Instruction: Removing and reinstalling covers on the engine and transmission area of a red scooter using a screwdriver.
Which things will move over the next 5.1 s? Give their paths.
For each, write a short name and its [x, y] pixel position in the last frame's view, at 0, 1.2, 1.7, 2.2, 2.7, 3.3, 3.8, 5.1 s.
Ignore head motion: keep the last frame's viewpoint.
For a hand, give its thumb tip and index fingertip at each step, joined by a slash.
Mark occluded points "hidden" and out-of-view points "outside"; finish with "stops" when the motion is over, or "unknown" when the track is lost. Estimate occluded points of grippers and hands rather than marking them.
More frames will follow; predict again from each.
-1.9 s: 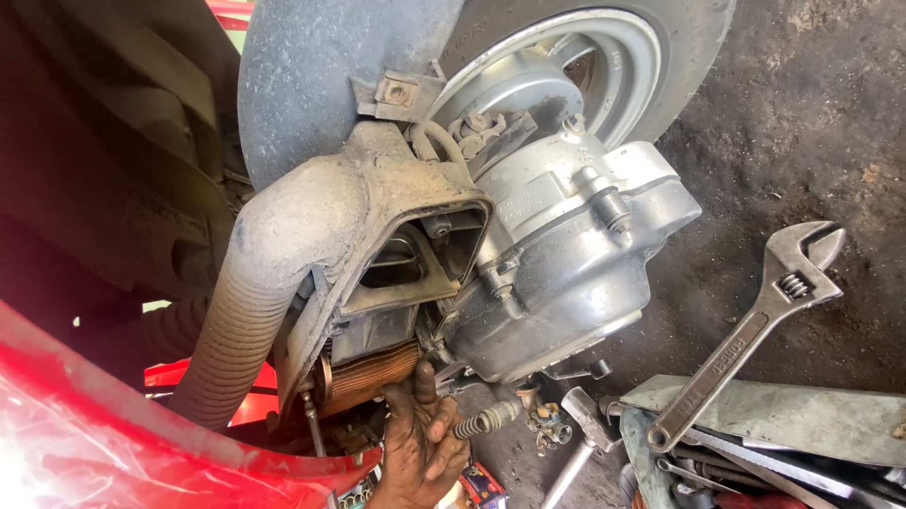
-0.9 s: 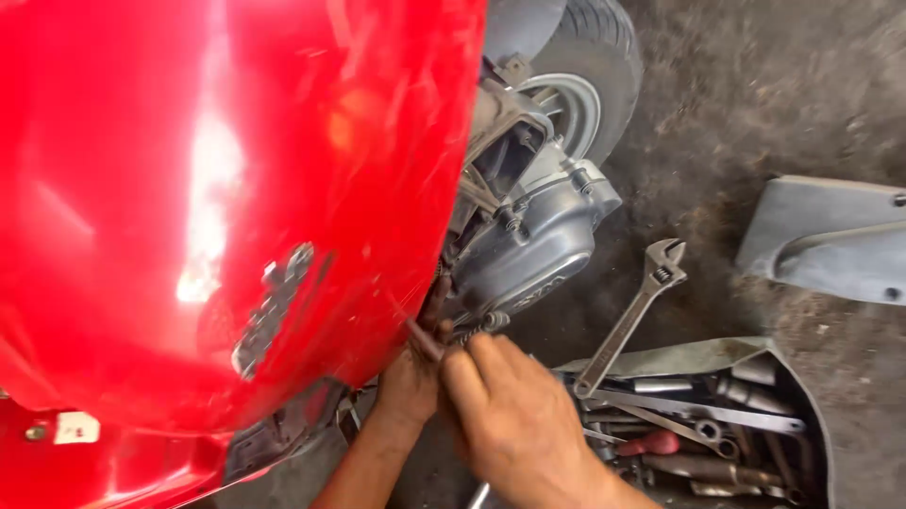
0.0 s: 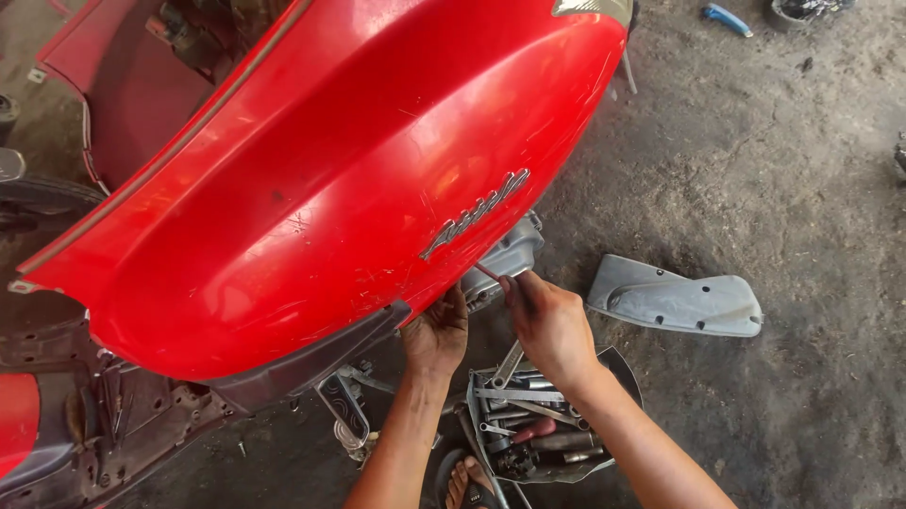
left hand: [407, 284]/[431, 267] [422, 273]/[448, 240] [440, 255]/[466, 228] [450, 248]/[472, 219] [445, 253]/[467, 224] [447, 255]/[469, 224] [451, 252]/[475, 226] [479, 296]/[476, 282]
right hand: [506, 286]/[518, 293] [491, 287]/[501, 276] [499, 271]/[512, 288] [507, 279]/[516, 286] [491, 281]/[497, 276] [481, 287]/[481, 270] [477, 284]/[478, 269] [502, 292]/[505, 268]

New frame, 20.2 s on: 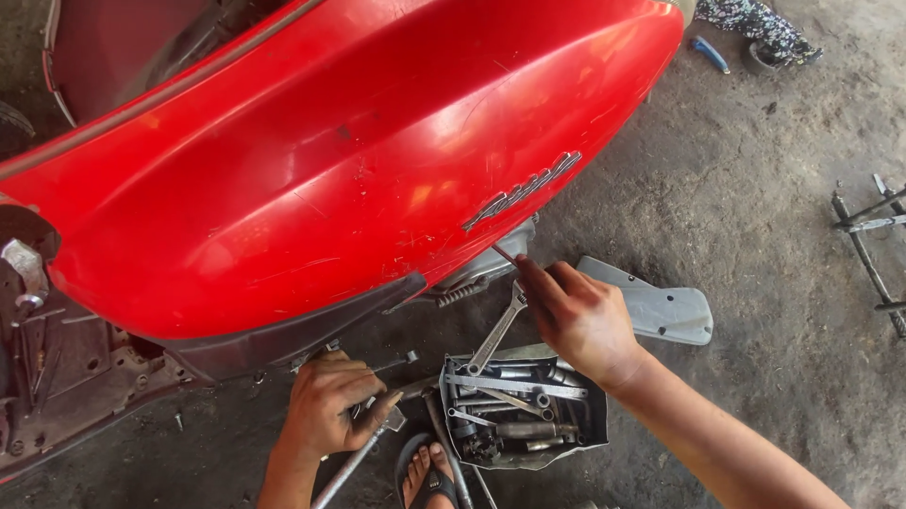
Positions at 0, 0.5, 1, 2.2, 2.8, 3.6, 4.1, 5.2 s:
long steel screwdriver shaft: [505, 254] [506, 250] [504, 242] [515, 251] [507, 257] [509, 268] [509, 277] [521, 276]
red screwdriver handle: [546, 290] [545, 284] [540, 276] [568, 307] [550, 332] [551, 340] [551, 344] [575, 351]
left hand: [396, 393]/[377, 393] [400, 394]/[377, 391] [402, 387]/[382, 378] [441, 389]/[429, 380] [475, 278]/[479, 241] [507, 259]/[510, 250] [476, 256]/[456, 238] [481, 251]/[473, 227]
right hand: [528, 292]/[519, 256] [525, 273]/[522, 251] [525, 264]/[522, 243] [571, 315]/[561, 258] [544, 330]/[538, 273] [537, 318]/[542, 300] [541, 308]/[538, 332] [555, 334]/[555, 302]

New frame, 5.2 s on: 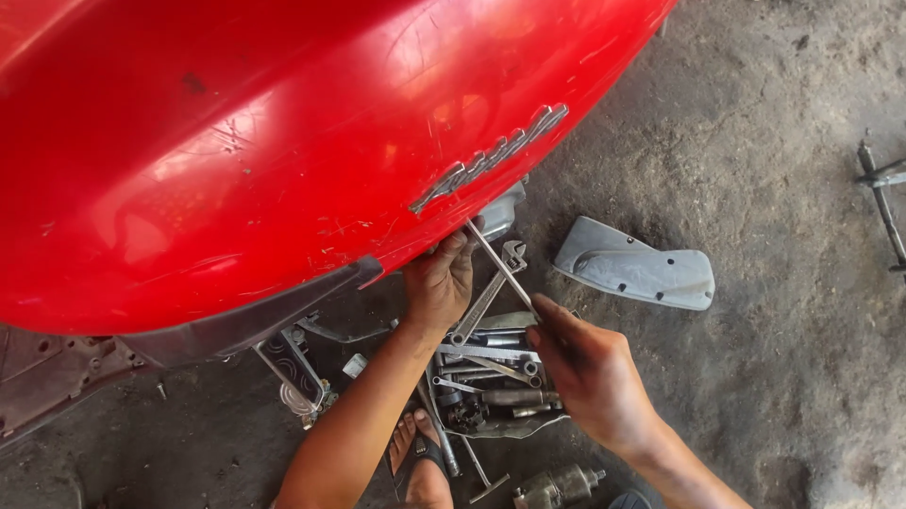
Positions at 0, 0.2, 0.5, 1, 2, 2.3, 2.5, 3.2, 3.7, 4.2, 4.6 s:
long steel screwdriver shaft: [500, 264] [502, 277] [504, 274] [503, 286] [505, 285] [491, 248] [482, 246] [485, 236] [457, 241] hidden hidden
red screwdriver handle: [561, 346] [564, 370] [561, 351] [558, 384] [554, 375] [530, 306] [506, 291] [537, 270] [498, 234] [493, 239] [492, 248]
left hand: [456, 234]/[446, 207] [455, 236]/[445, 206] [458, 238]/[452, 209] [456, 242]/[450, 215] [459, 244]/[453, 216] [454, 246]/[451, 216] [453, 248]/[457, 223] [444, 247]/[448, 220] [412, 215]/[452, 200] [389, 233]/[430, 210] [336, 262]/[359, 220]
right hand: [533, 337]/[535, 299] [548, 342]/[517, 336] [536, 345]/[530, 317] [544, 360]/[516, 348] [540, 359]/[519, 335] [512, 305]/[516, 264] [484, 276]/[474, 261] [508, 264]/[503, 253] [469, 228]/[468, 223] [471, 220]/[469, 197] [474, 230]/[471, 200]

